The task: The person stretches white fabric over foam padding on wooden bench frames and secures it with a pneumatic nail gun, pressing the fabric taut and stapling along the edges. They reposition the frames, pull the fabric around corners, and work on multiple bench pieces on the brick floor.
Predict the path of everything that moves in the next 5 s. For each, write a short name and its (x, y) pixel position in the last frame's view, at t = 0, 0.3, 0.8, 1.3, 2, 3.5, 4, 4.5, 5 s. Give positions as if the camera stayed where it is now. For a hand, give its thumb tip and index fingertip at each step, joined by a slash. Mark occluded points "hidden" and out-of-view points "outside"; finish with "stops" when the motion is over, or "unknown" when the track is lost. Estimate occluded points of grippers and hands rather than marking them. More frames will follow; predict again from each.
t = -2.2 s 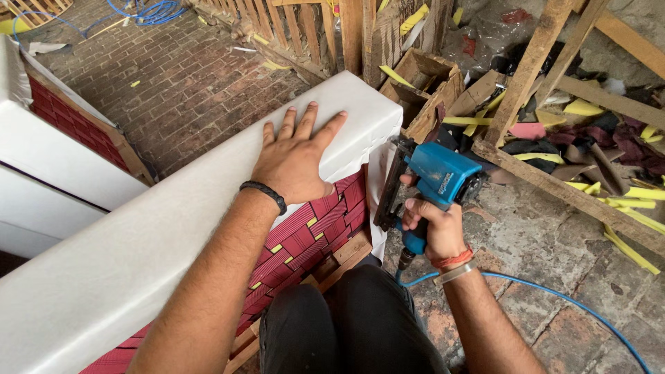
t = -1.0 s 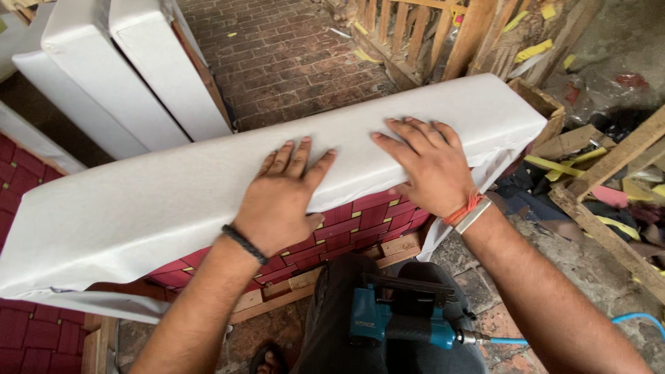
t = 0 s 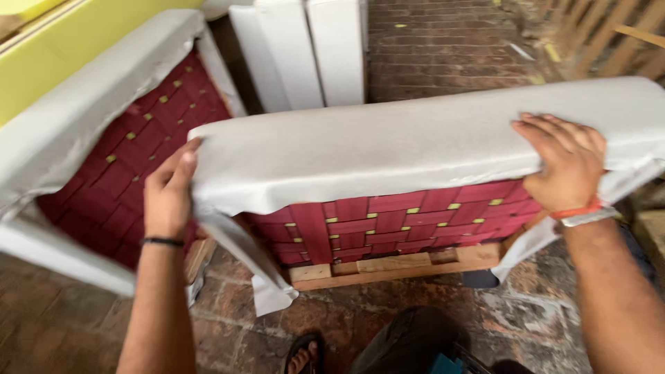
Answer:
blue pneumatic staple gun: (452, 365) (452, 365) (452, 365) (452, 365) (452, 365) (452, 365) (452, 365) (452, 365) outside
white upholstered bench frame with red webbing: (400, 187) (405, 187) (381, 227) (369, 212) (406, 211) (399, 192) (398, 196) (383, 216) (360, 230)
left hand: (195, 152)/(201, 142) (192, 195)/(191, 150) (252, 283)/(245, 256) (226, 287)/(189, 296) (224, 304)/(196, 294) (271, 246)/(316, 122) (241, 262)/(294, 116) (229, 260)/(270, 120) (218, 260)/(253, 121)
right hand: (540, 157)/(518, 131) (597, 141)/(585, 88) (469, 259)/(465, 223) (211, 240)/(219, 295) (304, 207)/(304, 279) (289, 250)/(290, 271) (283, 222)/(290, 263) outside outside

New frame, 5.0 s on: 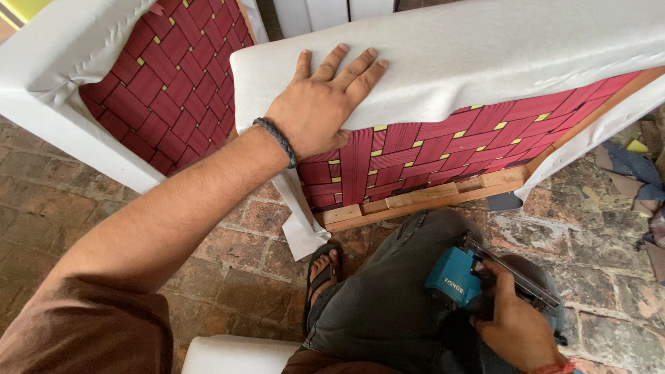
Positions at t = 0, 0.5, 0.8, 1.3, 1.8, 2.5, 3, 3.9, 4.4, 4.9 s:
blue pneumatic staple gun: (478, 283) (401, 192) (383, 205) (347, 208) (311, 217) (428, 290) (428, 278) stops
white upholstered bench frame with red webbing: (431, 114) (436, 122) (427, 131) (411, 136) (399, 140) (450, 127) (466, 106) (468, 106) (467, 103) (454, 117)
left hand: (339, 140)/(380, 60) (335, 155)/(376, 77) (328, 158)/(370, 86) (300, 135)/(312, 92) (292, 130)/(307, 92) (303, 121)/(320, 73) (386, 155)/(408, 57) (397, 138)/(394, 126) (402, 132)/(412, 114) (427, 16)/(423, 46)
right hand: (471, 315)/(492, 256) (393, 211)/(403, 165) (379, 221)/(386, 183) (343, 227)/(351, 186) (321, 238)/(316, 190) (419, 333)/(428, 279) (440, 157)/(432, 148) (408, 139)/(434, 105) (418, 134)/(438, 116) (443, 150)/(440, 134)

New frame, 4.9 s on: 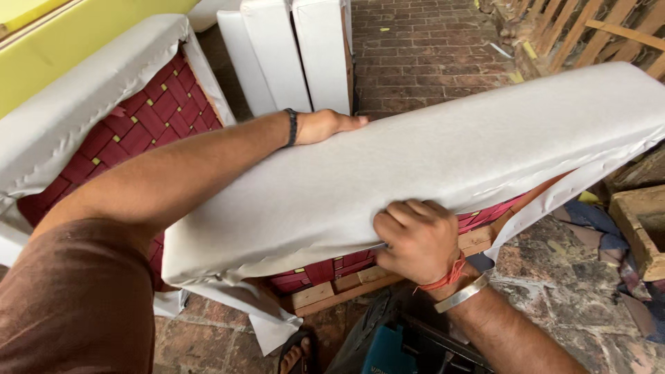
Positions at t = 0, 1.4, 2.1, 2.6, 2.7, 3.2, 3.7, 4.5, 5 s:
blue pneumatic staple gun: (407, 348) (407, 348) (399, 373) (455, 247) (473, 234) (444, 245) (416, 255) (356, 272) (345, 281)
white upholstered bench frame with red webbing: (400, 203) (408, 186) (401, 185) (399, 187) (396, 182) (393, 186) (395, 188) stops
left hand: (367, 122)/(371, 140) (375, 198)/(394, 161) (363, 229)/(421, 179) (361, 229)/(420, 180) (359, 230)/(418, 178) (360, 236)/(418, 183) (351, 239)/(415, 180) (381, 188)/(402, 170) (377, 162)/(406, 157)
right hand: (391, 236)/(385, 224) (381, 220)/(382, 218) outside (439, 275)/(459, 255) (442, 254)/(458, 245) (420, 264)/(432, 248) (393, 271)/(405, 266) (354, 290)/(361, 259) (343, 297)/(351, 265)

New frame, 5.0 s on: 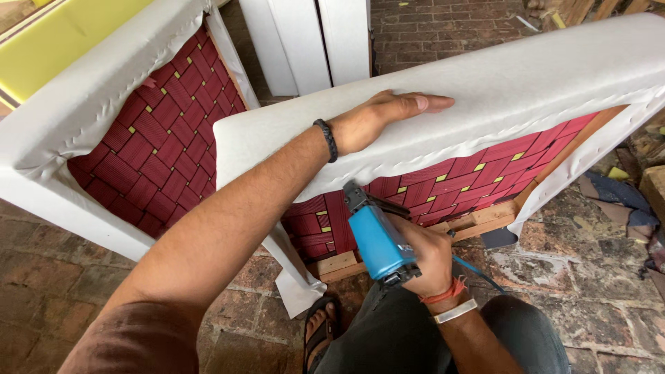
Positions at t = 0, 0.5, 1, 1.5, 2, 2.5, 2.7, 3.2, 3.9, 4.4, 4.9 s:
blue pneumatic staple gun: (378, 237) (632, 269) outside outside outside outside outside (655, 343) outside (637, 319) outside
white upholstered bench frame with red webbing: (426, 156) (418, 164) (395, 176) stops
left hand: (426, 101)/(452, 102) (432, 166)/(457, 121) (611, 302)/(652, 250) (591, 279)/(620, 245) (542, 293)/(514, 271) (539, 285)/(514, 273) (537, 282)/(513, 270) (539, 290)/(533, 280) (534, 282)/(537, 274) (522, 283)/(516, 272) (515, 292)/(528, 295)
right hand: (382, 245)/(390, 214) (577, 260)/(604, 237) outside (645, 303)/(638, 272) outside outside outside (654, 316)/(648, 312) (651, 303)/outside (628, 303)/(631, 303) (663, 305)/(653, 284)

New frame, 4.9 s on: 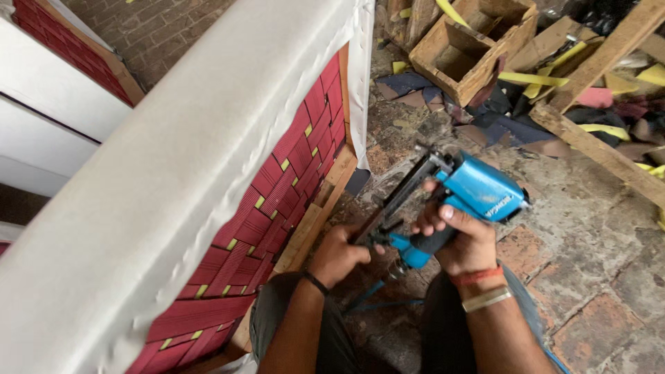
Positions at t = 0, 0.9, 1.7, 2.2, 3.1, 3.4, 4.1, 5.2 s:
blue pneumatic staple gun: (452, 203) hidden hidden hidden hidden hidden hidden (404, 57)

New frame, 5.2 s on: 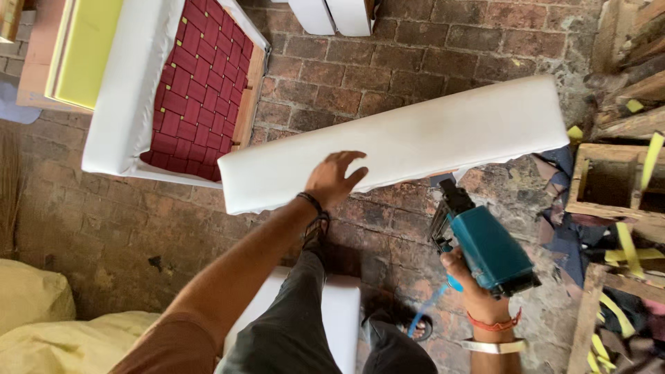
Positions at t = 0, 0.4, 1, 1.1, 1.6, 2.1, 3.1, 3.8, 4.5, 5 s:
blue pneumatic staple gun: (480, 244) (416, 211) (396, 191) (397, 187) (403, 192) (391, 193) (348, 197) (332, 204) (324, 208) (351, 202)
white upholstered bench frame with red webbing: (395, 143) (374, 147) (360, 146) (364, 149) (364, 157) (367, 155) (367, 144) (353, 148) (356, 147) (367, 153)
left hand: (367, 169)/(363, 155) (349, 140)/(347, 106) (351, 123)/(351, 89) (352, 128)/(352, 95) (357, 133)/(355, 102) (358, 128)/(355, 98) (363, 123)/(363, 88) (322, 116)/(319, 88) (322, 112)/(318, 84) (315, 120)/(311, 95)
right hand: (452, 257)/(456, 246) (393, 208)/(400, 201) (376, 194)/(388, 192) (377, 190)/(389, 188) (381, 194)/(391, 183) (373, 196)/(381, 185) (355, 200)/(348, 188) (332, 199)/(335, 184) (325, 205)/(329, 191) (342, 204)/(351, 192)

